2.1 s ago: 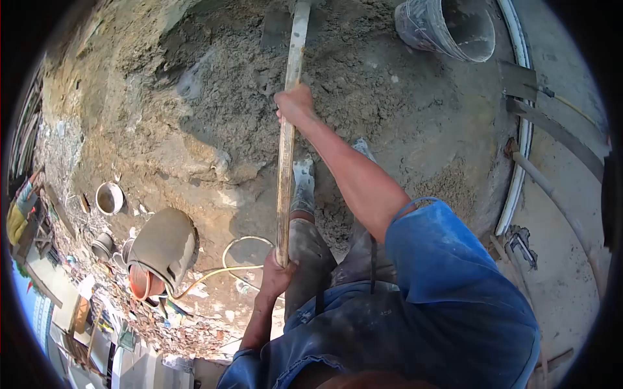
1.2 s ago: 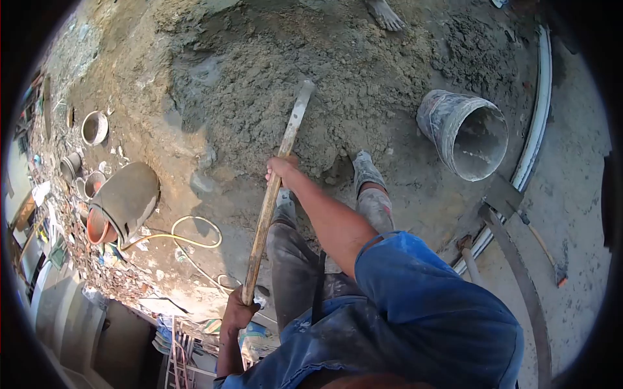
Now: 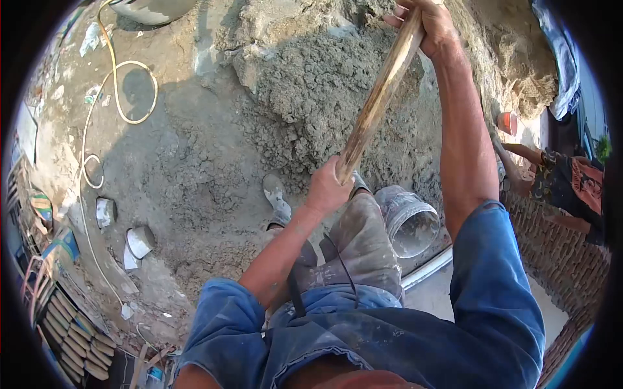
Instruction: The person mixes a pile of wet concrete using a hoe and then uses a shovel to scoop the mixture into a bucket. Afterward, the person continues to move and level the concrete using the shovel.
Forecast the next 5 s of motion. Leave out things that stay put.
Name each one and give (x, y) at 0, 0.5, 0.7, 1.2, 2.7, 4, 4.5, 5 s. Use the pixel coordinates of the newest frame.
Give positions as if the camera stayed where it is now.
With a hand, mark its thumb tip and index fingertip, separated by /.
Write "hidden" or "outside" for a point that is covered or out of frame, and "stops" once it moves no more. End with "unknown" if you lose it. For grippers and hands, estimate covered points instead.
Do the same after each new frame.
wooden-handled hoe: (389, 78) (362, 147) (346, 174) (378, 109) (393, 96) (347, 161) (313, 160) (407, 140)
left hand: (351, 171)/(343, 159) (379, 235)/(374, 232) (320, 304)/(317, 282) (329, 224)/(323, 217) (320, 205)/(319, 197) (269, 273)/(268, 265) (247, 232)/(247, 220) (286, 213)/(285, 205)
right hand: outside/(405, 3) (340, 120)/(344, 124) (340, 137)/(345, 145) (341, 103)/(348, 95) (389, 73)/(392, 75) (328, 155)/(332, 157) (326, 136)/(325, 139) (383, 126)/(391, 121)

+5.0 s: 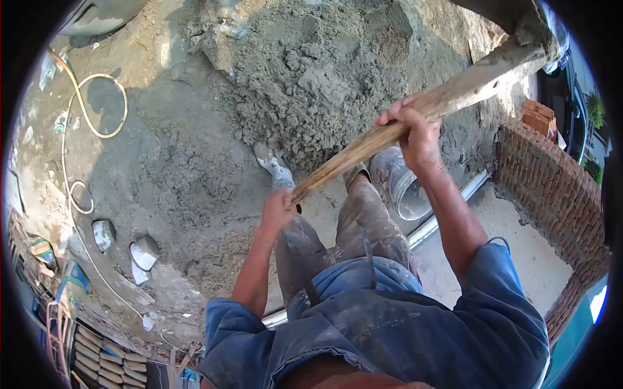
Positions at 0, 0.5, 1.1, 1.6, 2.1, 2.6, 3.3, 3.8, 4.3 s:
wooden-handled hoe: (419, 115) (325, 172) (368, 162) (465, 215) (433, 205) (471, 173) (395, 169) (474, 230) (433, 231)
left hand: (292, 202)/(289, 193) (320, 272)/(311, 258) (413, 265)/(383, 240) (518, 334)/(507, 290) (332, 178)/(337, 171) (359, 200)/(362, 187) (442, 291)/(419, 240) (490, 355)/(487, 301) (332, 205)/(340, 197)
right hand: (399, 107)/(407, 100) (316, 145)/(314, 149) (341, 117)/(344, 119) (434, 155)/(437, 161) (446, 199)/(446, 202) (500, 157)/(500, 161) (368, 124)/(367, 130) (449, 187)/(450, 191) (452, 228)/(452, 229)

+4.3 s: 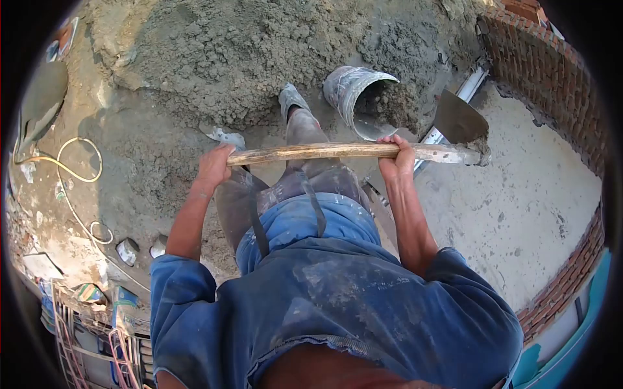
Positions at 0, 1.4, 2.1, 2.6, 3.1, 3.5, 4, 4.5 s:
wooden-handled hoe: (360, 150) (282, 102) (361, 141) (235, 30) (165, 95) (298, 71) (341, 122) (342, 96)
left hand: (226, 160)/(232, 150) (170, 348)/(144, 272) (221, 138)/(226, 127) (206, 130)/(202, 121) (113, 187)/(112, 174) (185, 240)/(164, 146) (185, 149)/(192, 135) (231, 161)/(236, 148)
right hand: (395, 139)/(395, 140) (305, 67)/(308, 72) (390, 128)/(393, 131) outside (184, 66)/(185, 71) (316, 45)/(318, 48) (375, 107)/(375, 110) (393, 58)/(392, 63)

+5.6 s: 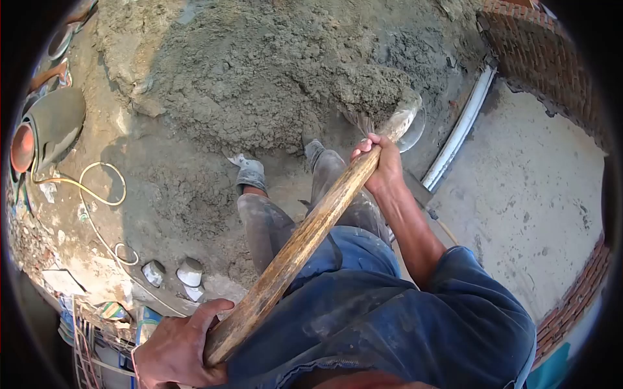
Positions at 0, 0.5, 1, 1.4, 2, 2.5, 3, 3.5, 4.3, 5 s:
wooden-handled hoe: (346, 187) (373, 174) (234, 135) (232, 165) (351, 188) (352, 180) (273, 303) (255, 302) (308, 311) (328, 305)
left hand: (222, 363)/(221, 306) (248, 200)/(254, 187) (206, 225)/(203, 213) (205, 272)/(189, 229) (231, 255)/(234, 238) (275, 307)/(271, 296) (274, 325)/(277, 322) (248, 316)/(250, 316) (300, 334)/(303, 330) (318, 318)/(319, 316)
right hand: (372, 132)/(372, 138) (390, 152)/(395, 152) (250, 87)/(251, 89) (248, 104)/(250, 105) (368, 162)/(369, 164) (348, 170)/(350, 167) (374, 195)/(375, 196) (357, 238)/(360, 240) (394, 248)/(394, 250) (387, 266)/(388, 267)

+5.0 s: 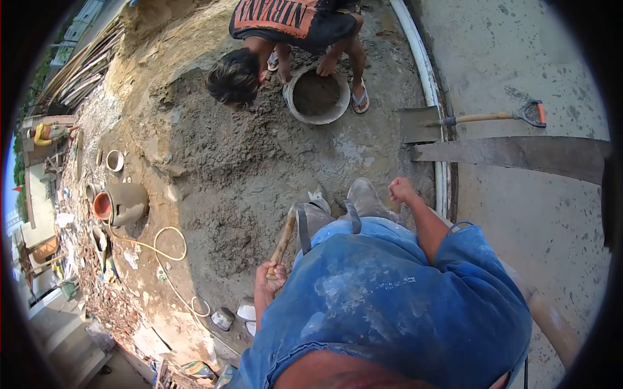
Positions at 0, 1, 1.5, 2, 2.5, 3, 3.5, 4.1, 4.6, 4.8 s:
wooden-handled hoe: (284, 241) (281, 236) (282, 236) (282, 238) (287, 235) (318, 213) (380, 198) (421, 217) (422, 211) (422, 211)
left hand: (273, 260)/(281, 262) (273, 253)/(279, 254) (274, 253)/(277, 255) (275, 252)/(278, 257) (278, 249)/(284, 252) (313, 254)/(311, 257) (390, 226)/(384, 230) (264, 194)/(263, 194) (252, 190)/(254, 191) (255, 171)/(256, 171)
right hand: (389, 184)/(391, 185) (381, 179)/(382, 180) (383, 178)/(383, 178) (383, 178)/(384, 178) (392, 183)/(392, 183) (397, 200)/(398, 201) (391, 181)/(385, 187) (423, 231)/(427, 229) (433, 155)/(437, 153) (473, 115)/(479, 116)

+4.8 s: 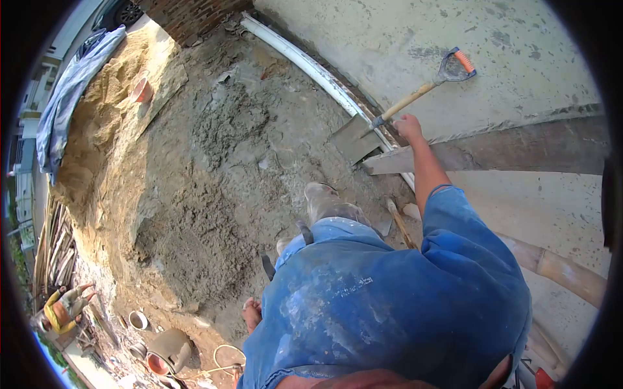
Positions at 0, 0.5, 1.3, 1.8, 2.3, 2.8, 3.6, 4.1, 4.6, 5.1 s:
shovel with orange D-grip: (401, 105) (403, 108) (289, 164) (238, 239) (261, 230) (298, 179) (333, 153) (292, 209) (254, 222) (357, 145)
left hand: (251, 297)/(252, 294) (247, 283)/(246, 280) (249, 333)/(250, 331) (221, 262)/(244, 254) (219, 257)/(221, 258) (259, 190)/(262, 191) (297, 155)/(298, 157) (259, 206)/(261, 208) (213, 217)/(214, 218) (325, 149)/(327, 152)
right hand: (395, 121)/(402, 114) (464, 67)/(462, 68) (232, 185)/(230, 167) (191, 359)/(159, 297) (284, 157)/(284, 155) (337, 105)/(337, 106) (363, 95)/(362, 97) (332, 162)/(332, 163) (308, 205)/(308, 202) (404, 92)/(405, 99)

